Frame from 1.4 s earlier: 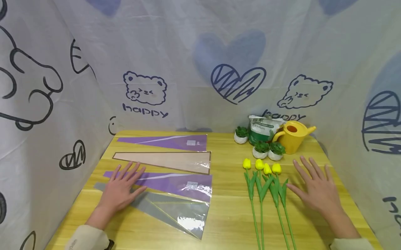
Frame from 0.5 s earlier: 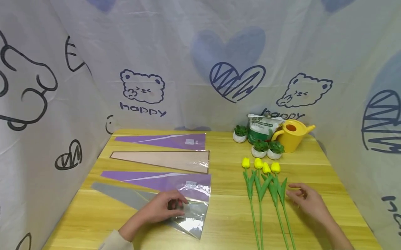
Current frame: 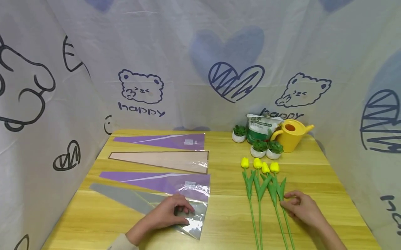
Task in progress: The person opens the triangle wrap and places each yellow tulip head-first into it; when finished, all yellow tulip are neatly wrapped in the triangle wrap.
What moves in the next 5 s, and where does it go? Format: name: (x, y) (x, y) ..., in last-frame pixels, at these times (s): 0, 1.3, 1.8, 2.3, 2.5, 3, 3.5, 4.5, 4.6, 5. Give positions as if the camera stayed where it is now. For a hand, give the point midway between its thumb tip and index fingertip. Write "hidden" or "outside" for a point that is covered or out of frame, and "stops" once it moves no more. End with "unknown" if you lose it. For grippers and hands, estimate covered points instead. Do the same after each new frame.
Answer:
yellow tulip: (282, 203) (282, 203) (282, 203) (282, 203) (282, 203) (284, 201) (291, 190) (266, 197) (261, 198) (254, 199)
left hand: (191, 213) (193, 212) (192, 210) (190, 203) stops
right hand: (277, 196) (276, 201) (276, 201) (276, 201) (276, 201) (278, 200) (285, 187) (259, 191) (254, 193) (248, 194)

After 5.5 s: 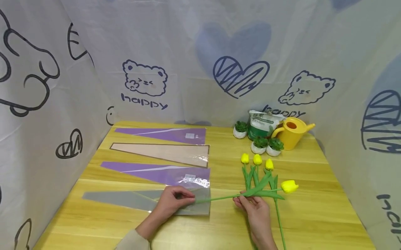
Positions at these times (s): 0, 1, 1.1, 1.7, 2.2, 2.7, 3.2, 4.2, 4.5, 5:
yellow tulip: (244, 194) (221, 196) (220, 196) (218, 199) stops
left hand: (193, 194) (199, 194) (199, 194) stops
right hand: (237, 191) (215, 193) (214, 193) (212, 199) (212, 200) (221, 194) (246, 188) (243, 195) stops

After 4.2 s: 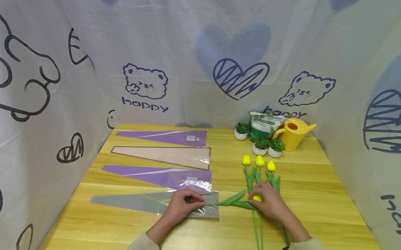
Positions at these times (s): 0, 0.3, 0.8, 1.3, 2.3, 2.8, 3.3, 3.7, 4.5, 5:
grey triangular flower sleeve: (164, 203) (164, 203) (165, 202) (167, 201) (170, 201) (169, 199) (169, 199) (171, 198) (173, 198) (174, 197)
yellow tulip: (221, 203) (221, 203) (220, 202) (212, 201) (198, 201) (196, 199) (191, 200) (186, 200) (183, 198) (182, 198)
left hand: (203, 199) (203, 199) (204, 197) (206, 196) (210, 195) (208, 192) (208, 192) (210, 192) (206, 192) (200, 196)
right hand: (245, 197) (246, 197) (243, 196) (233, 197) (221, 197) (228, 189) (222, 192) (220, 193) stops

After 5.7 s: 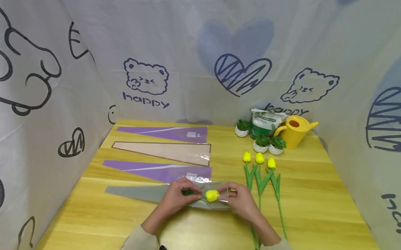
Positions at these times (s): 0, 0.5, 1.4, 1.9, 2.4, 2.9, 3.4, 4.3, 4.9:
left hand: (200, 192) (201, 191) (198, 193) (196, 194) (196, 195) (196, 194) (196, 182) (199, 173) (199, 172)
right hand: (215, 191) (213, 191) (224, 185) (220, 195) (219, 196) (220, 196) (240, 187) (276, 194) (271, 198)

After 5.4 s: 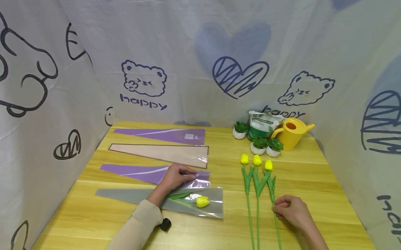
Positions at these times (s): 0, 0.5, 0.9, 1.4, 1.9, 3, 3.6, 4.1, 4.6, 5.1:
yellow tulip: (273, 200) (273, 200) (273, 200) (276, 200) (278, 190) (281, 179) (272, 175) (259, 174) (257, 173) (245, 171)
right hand: (269, 202) (269, 203) (269, 202) (271, 199) (272, 190) (272, 176) (262, 172) (249, 171) (247, 170) (236, 169)

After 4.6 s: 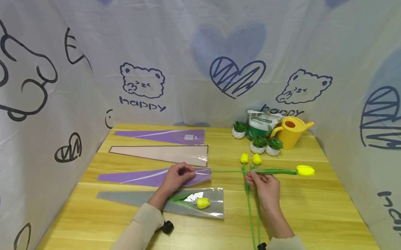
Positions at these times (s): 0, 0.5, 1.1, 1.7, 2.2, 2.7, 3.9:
yellow tulip: (256, 172) (244, 170) (230, 170) (219, 171) (220, 170) (217, 171) (217, 177)
right hand: (247, 169) (236, 169) (223, 169) (213, 171) (213, 170) (211, 171) (221, 178)

